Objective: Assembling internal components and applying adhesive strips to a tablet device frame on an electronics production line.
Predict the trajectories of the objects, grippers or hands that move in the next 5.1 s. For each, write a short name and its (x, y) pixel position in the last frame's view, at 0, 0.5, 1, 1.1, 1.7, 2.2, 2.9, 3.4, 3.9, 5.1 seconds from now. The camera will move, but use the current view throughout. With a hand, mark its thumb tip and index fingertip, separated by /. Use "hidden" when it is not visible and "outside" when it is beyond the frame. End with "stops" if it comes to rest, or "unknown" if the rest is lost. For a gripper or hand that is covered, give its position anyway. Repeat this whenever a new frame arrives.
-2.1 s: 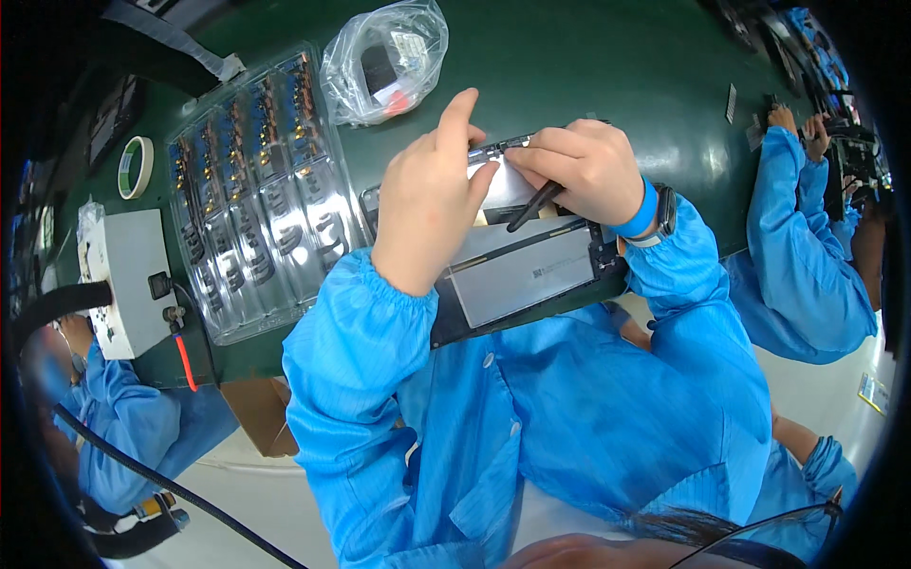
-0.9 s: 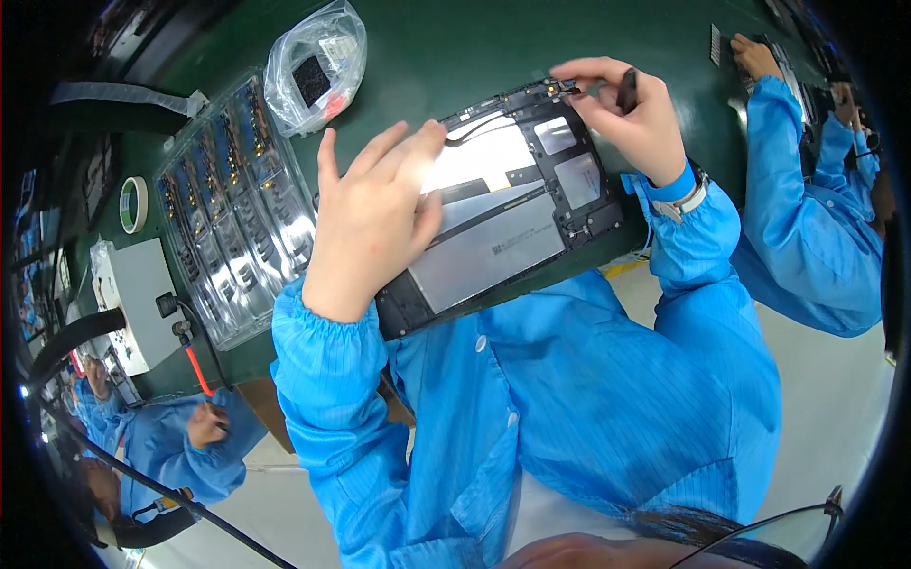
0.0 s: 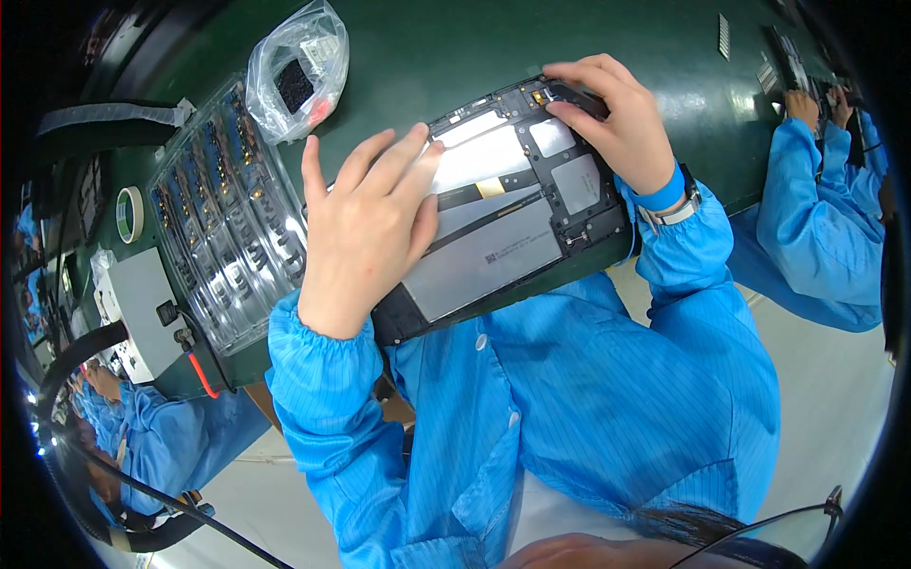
open tablet frame: (473, 208) (473, 208) (473, 208) (473, 208) (473, 208) (473, 208) (473, 208) (473, 208) (473, 208) (449, 328)
black tweezers: (584, 101) (612, 97) (604, 86) (593, 85) (572, 66) (534, 81) (565, 62) (561, 65) (673, 73) (616, 71)
black flex cable: (505, 118) (510, 119) (504, 120) (504, 120) (504, 123) (488, 130) (498, 126) (502, 122) (499, 125) hidden
left hand: (416, 194)/(439, 149) (418, 195)/(437, 152) (429, 194)/(442, 151) (439, 198)/(449, 151) (436, 208)/(451, 149) (435, 210)/(450, 151) (451, 205)/(460, 150) (467, 207)/(477, 145) (474, 246)/(474, 171) (575, 342)/(509, 264)
right hand: (560, 108)/(561, 88) (559, 105)/(558, 79) (556, 94)/(551, 70) (553, 97)/(551, 72) (541, 109)/(549, 91) (528, 122)/(534, 109) (538, 111)/(539, 95) (536, 105)/(540, 94) (609, 58)/(580, 30) (523, 87)/(471, 46)

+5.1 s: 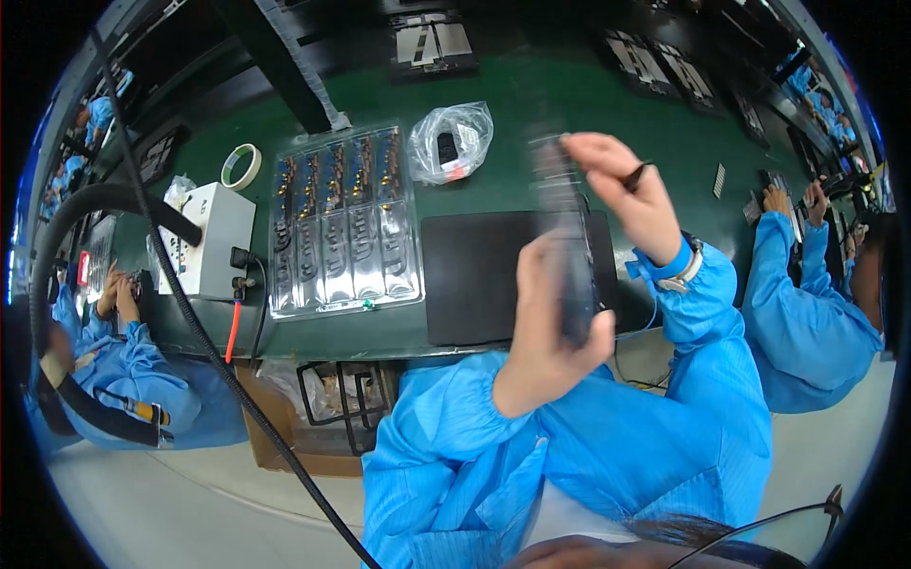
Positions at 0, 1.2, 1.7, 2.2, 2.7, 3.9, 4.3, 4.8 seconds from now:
open tablet frame: (565, 242) (529, 266) (547, 263) (523, 51) (476, 43) stops
open tablet frame: (636, 64) (636, 64) (636, 64) (610, 52) (592, 45) (606, 137) (568, 178) (558, 226)
black tweezers: (635, 176) (547, 234) (653, 288) (598, 147) (543, 58) hidden hidden (603, 175)
left hand: (606, 324)/(581, 246) (533, 319)/(541, 297) (469, 356)/(455, 326) (574, 247)/(604, 213) (563, 264)/(599, 240) (539, 252)/(560, 217) (486, 304)/(483, 266) (504, 319)/(508, 285)
right hand: (592, 180)/(571, 155) (560, 227)/(530, 205) (635, 293)/(640, 258) (601, 64)/(604, 72) (541, 64)/(551, 53) (585, 187)/(581, 156) (540, 184)/(531, 166) (601, 178)/(616, 180)

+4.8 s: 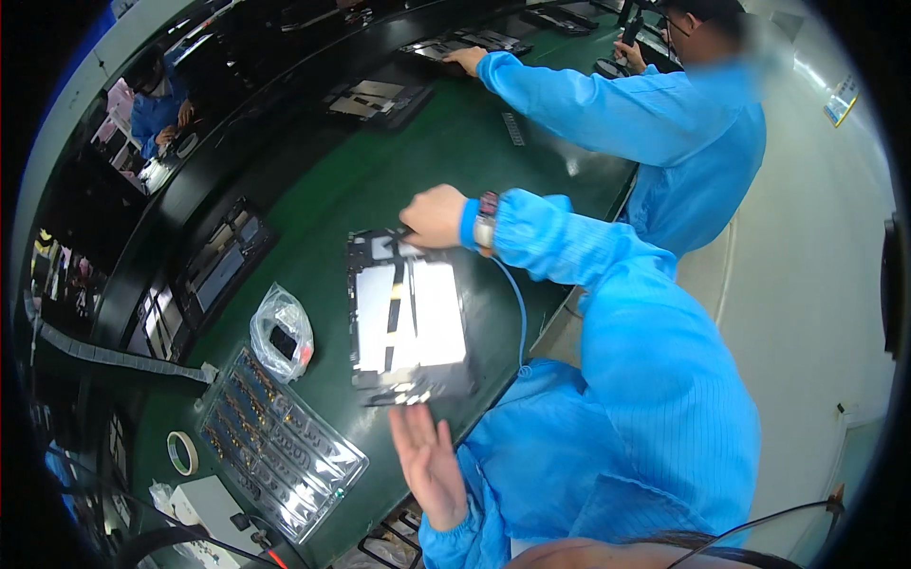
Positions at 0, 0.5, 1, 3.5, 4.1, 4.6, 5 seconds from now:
open tablet frame: (410, 316) (418, 375) (413, 392) stops
black tweezers: (408, 238) (484, 301) (291, 310) outside (406, 301) (414, 304) (419, 306)
left hand: (424, 438)/(411, 401) (450, 456)/(386, 432) (344, 360)/(309, 347) outside (375, 361)/(361, 344) (387, 372)/(371, 346) (377, 373)/(362, 354)
right hand: (409, 243)/(423, 228) (480, 303)/(479, 299) (288, 340)/(281, 336) outside (394, 326)/(380, 321) (400, 332)/(382, 327) (404, 332)/(387, 328)

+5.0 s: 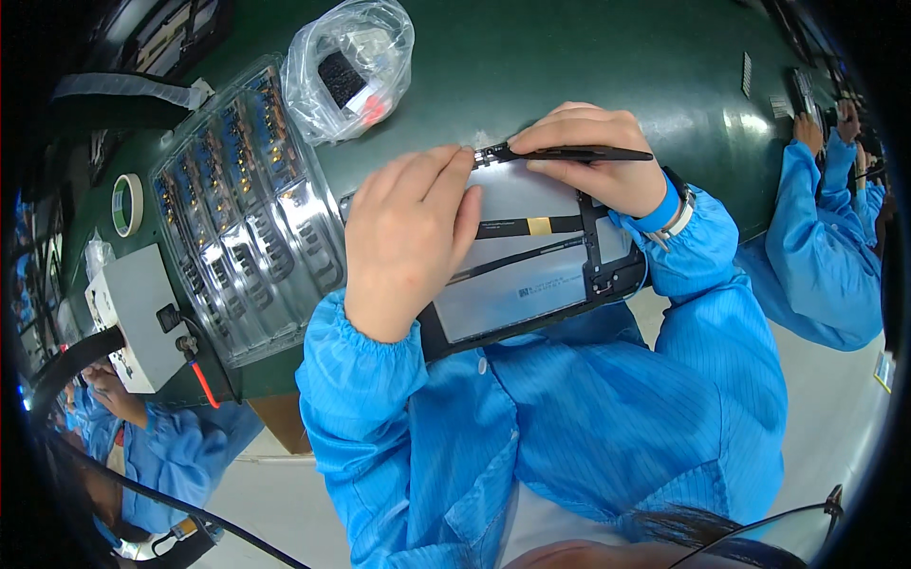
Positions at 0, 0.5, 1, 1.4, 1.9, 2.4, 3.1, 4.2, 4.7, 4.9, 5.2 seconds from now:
black tweezers: (587, 152) (634, 110) (739, 263) (721, 277) (711, 276) (689, 296) (653, 309) (567, 328) (549, 338) (555, 326) (547, 329)
black flex cable: hidden hidden hidden hidden hidden (184, 218) (176, 230) (504, 256) (472, 307) (475, 303) (459, 304)
left hand: (467, 192)/(465, 155) (529, 342)/(536, 312) (384, 293)/(373, 271) (244, 156)/(239, 146) (152, 221)/(148, 208) (170, 199)/(163, 196) (163, 218)/(154, 219) (485, 323)/(496, 304) (253, 442)/(241, 439) (279, 434)/(272, 429) (298, 410)/(294, 407)
right hand: (539, 164)/(522, 143) (585, 122)/(571, 91) (694, 264)/(670, 239) (668, 237)/(656, 227) (656, 232)/(642, 231) (631, 253)/(613, 250) (591, 273)/(568, 272) (513, 309)/(495, 291) (500, 327)/(469, 319) (505, 324)/(479, 313) (494, 334)/(468, 326)

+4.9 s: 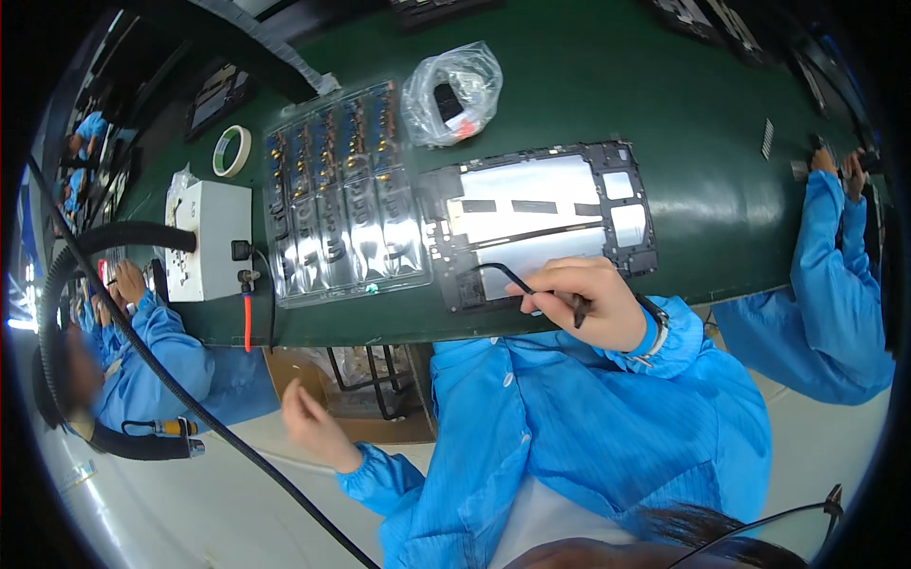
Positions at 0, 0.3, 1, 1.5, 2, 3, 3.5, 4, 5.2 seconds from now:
open tablet frame: (538, 223) (538, 223) (538, 223) (538, 223) (538, 223) (538, 223) (538, 223) (554, 242) (551, 246)
black tweezers: (578, 310) (571, 309) (582, 313) (576, 351) (629, 309) (569, 210) (561, 226) (652, 198) (638, 205)
black flex cable: (517, 280) (503, 278) (501, 275) (485, 295) (544, 281) (539, 170) (551, 169) (597, 188) (603, 186)
left hand: (299, 391)/(294, 384) (324, 379)/(320, 376) (481, 305)/(476, 283) (472, 295)/(466, 286) (356, 303)/(355, 296) (528, 191)/(526, 140) (528, 198)/(537, 129) (536, 215)/(563, 164) (533, 212)/(545, 208)
right hand: (538, 303)/(518, 289) (527, 310)/(508, 296) (505, 315)/(494, 288) (500, 317)/(493, 297) (549, 292)/(546, 279) (571, 180)/(562, 169) (572, 199)/(556, 179) (651, 194)/(641, 168) (638, 185)/(637, 166)

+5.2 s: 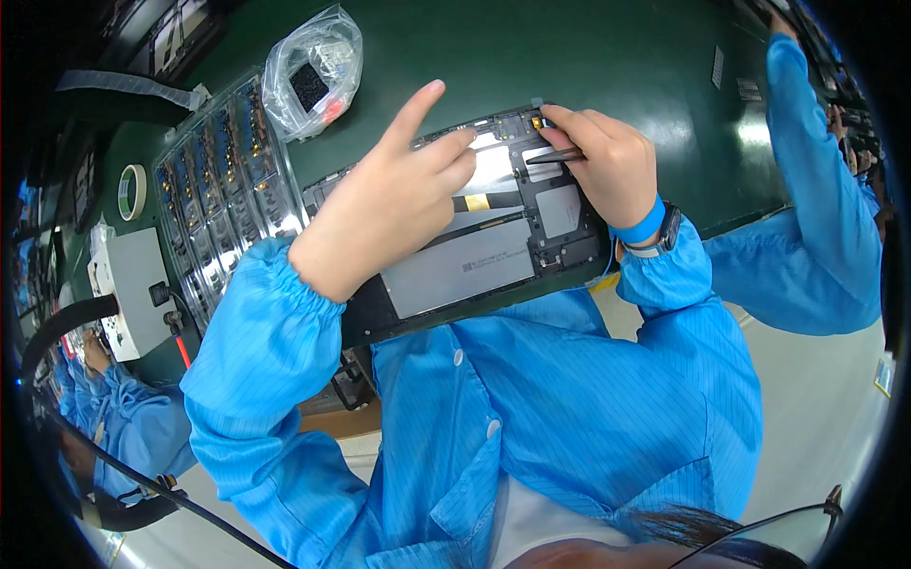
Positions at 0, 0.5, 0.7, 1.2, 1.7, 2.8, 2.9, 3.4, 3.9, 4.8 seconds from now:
open tablet frame: (458, 225) (458, 225) (458, 225) (444, 255) (464, 203) (442, 254) (442, 250) (490, 218) outside (191, 34)
black tweezers: (557, 156) (588, 145) (497, 161) (478, 203) (582, 95) (470, 201) (473, 225) (665, 227) hidden hidden
black flex cable: (505, 142) (509, 142) (509, 142) hidden hidden hidden hidden (570, 130) hidden hidden
left hand: (425, 189)/(440, 180) (460, 232)/(477, 213) (488, 382)/(512, 362) (444, 329)/(472, 300) (534, 298)/(492, 212) (524, 345)/(531, 307) (471, 386)/(475, 343) (393, 339)/(364, 310) (513, 249)/(536, 246) (475, 233)/(492, 213)
right hand: (554, 133)/(549, 112) (568, 111)/(546, 77) (518, 132)/(464, 102) (483, 176)/(440, 159) (502, 109)/(459, 67) (497, 187)/(446, 161) (504, 190)/(451, 158) (631, 225)/(642, 165) outside outside

